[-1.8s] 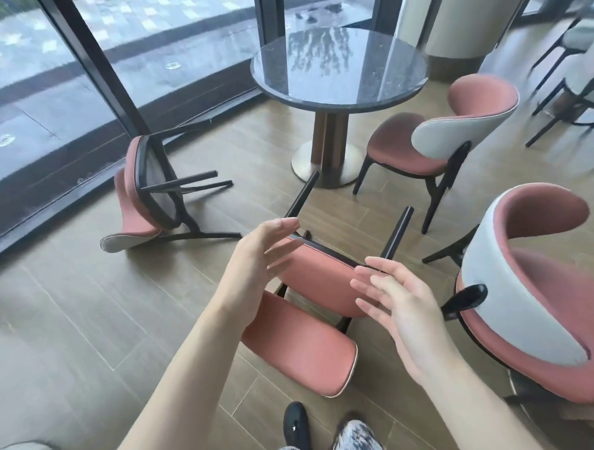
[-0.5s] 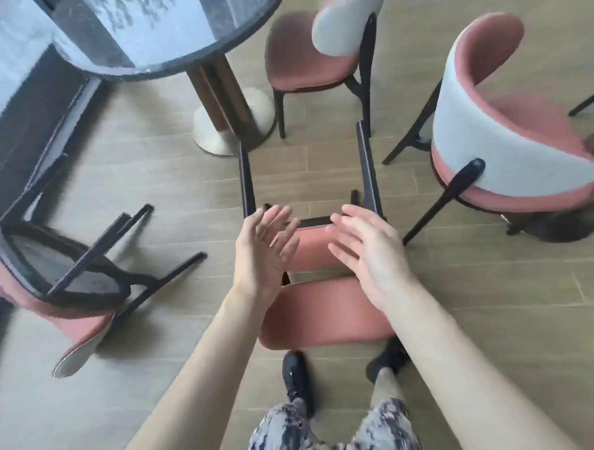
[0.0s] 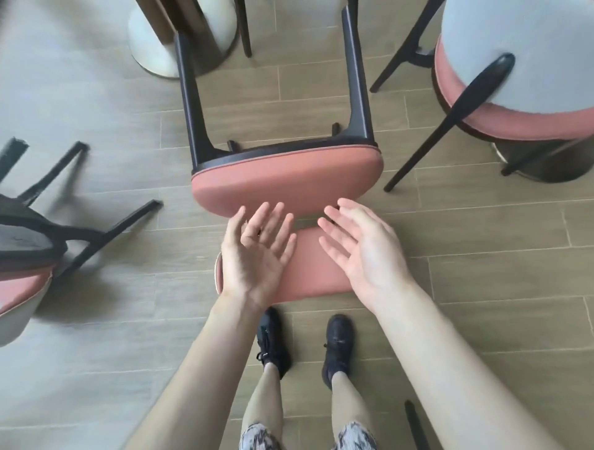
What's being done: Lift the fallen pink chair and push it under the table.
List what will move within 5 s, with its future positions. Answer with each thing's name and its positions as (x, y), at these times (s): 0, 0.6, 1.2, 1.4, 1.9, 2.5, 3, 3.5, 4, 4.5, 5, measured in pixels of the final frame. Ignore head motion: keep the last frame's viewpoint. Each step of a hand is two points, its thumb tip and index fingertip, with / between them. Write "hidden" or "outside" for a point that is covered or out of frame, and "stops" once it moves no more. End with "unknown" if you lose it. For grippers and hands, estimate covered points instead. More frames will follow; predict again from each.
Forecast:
pink chair with black legs: (290, 199) (290, 199) (290, 199) (290, 199) (300, 235) (290, 204) (274, 145) (265, 94) (245, 35) outside outside
left hand: (249, 210)/(271, 206) (279, 257)/(292, 255) (282, 278)/(291, 280) (287, 282)/(295, 291) (284, 282)/(290, 285) (280, 277)/(282, 286) (260, 232)/(265, 248) (240, 171)/(246, 194) (179, 54)/(162, 54) (220, 5)/(218, 23) outside
right hand: (341, 211)/(336, 200) (316, 263)/(314, 260) (307, 278)/(306, 281) (313, 280)/(316, 287) (325, 275)/(332, 291) (320, 269)/(334, 285) (292, 279)/(296, 234) (324, 194)/(298, 148) (314, 117)/(286, 81) (268, 25)/(279, 19) outside

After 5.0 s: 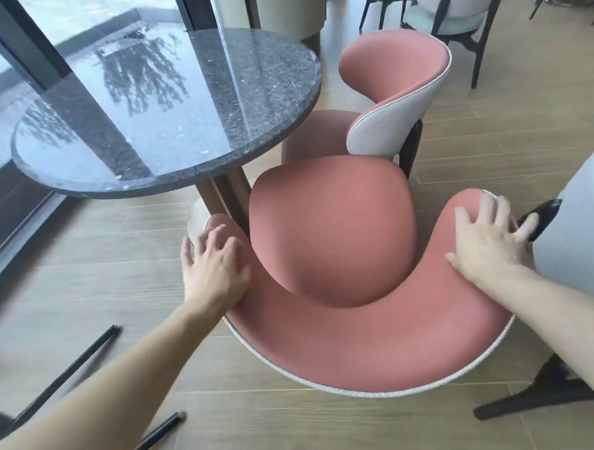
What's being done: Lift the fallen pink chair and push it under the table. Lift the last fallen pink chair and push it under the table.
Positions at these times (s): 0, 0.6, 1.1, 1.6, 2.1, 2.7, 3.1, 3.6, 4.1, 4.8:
pink chair with black legs: (339, 274) (341, 278) (287, 307) (222, 341) (172, 379) (197, 367) (192, 354) (210, 331) (217, 327) (218, 330)
left hand: (248, 266)/(240, 248) (238, 264)/(221, 267) unknown
right hand: (448, 259)/(467, 220) (450, 235)/(502, 218) unknown

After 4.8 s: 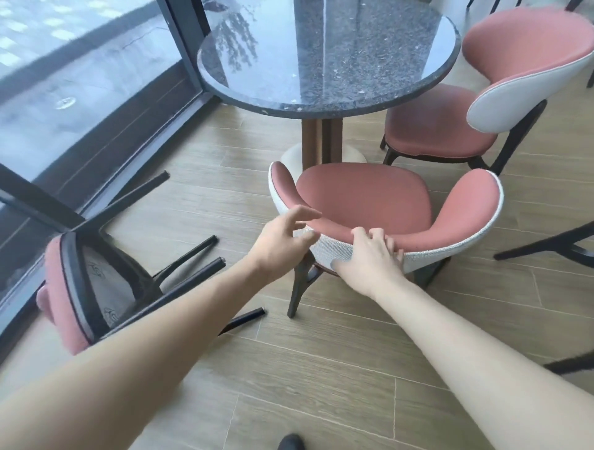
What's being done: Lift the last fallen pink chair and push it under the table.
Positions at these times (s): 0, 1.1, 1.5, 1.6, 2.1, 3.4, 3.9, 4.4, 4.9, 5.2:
pink chair with black legs: (376, 215) (277, 246) stops
pink chair with black legs: (102, 288) (102, 288) (102, 288) (102, 288) (102, 288) (102, 288) (102, 288) (102, 288) (122, 340) (121, 343)
right hand: (332, 262)/(353, 234) outside outside outside outside outside outside (62, 383)/(64, 386) (87, 377)/(91, 381) (90, 380)/(93, 385)

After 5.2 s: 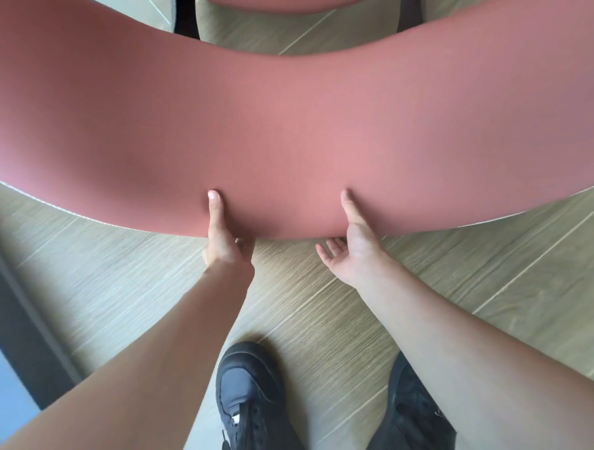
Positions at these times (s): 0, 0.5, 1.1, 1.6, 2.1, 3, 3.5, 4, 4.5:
pink chair with black legs: (297, 102) outside hidden hidden hidden hidden hidden hidden hidden
left hand: (215, 187)/(225, 216) (273, 112)/(281, 190) unknown
right hand: (341, 184)/(338, 209) (553, 77)/(503, 171) unknown

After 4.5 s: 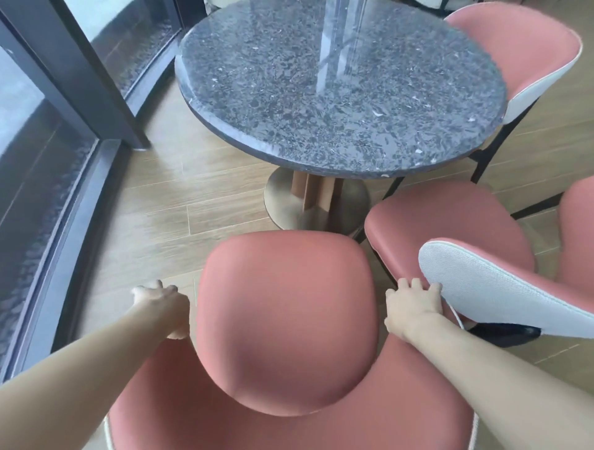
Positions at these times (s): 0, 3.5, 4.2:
pink chair with black legs: (288, 362) (287, 320) (287, 320)
left hand: (174, 322)/(174, 311) (193, 232)/(190, 236) (552, 241)/(520, 217)
right hand: (397, 313)/(398, 295) (356, 215)/(358, 213) outside

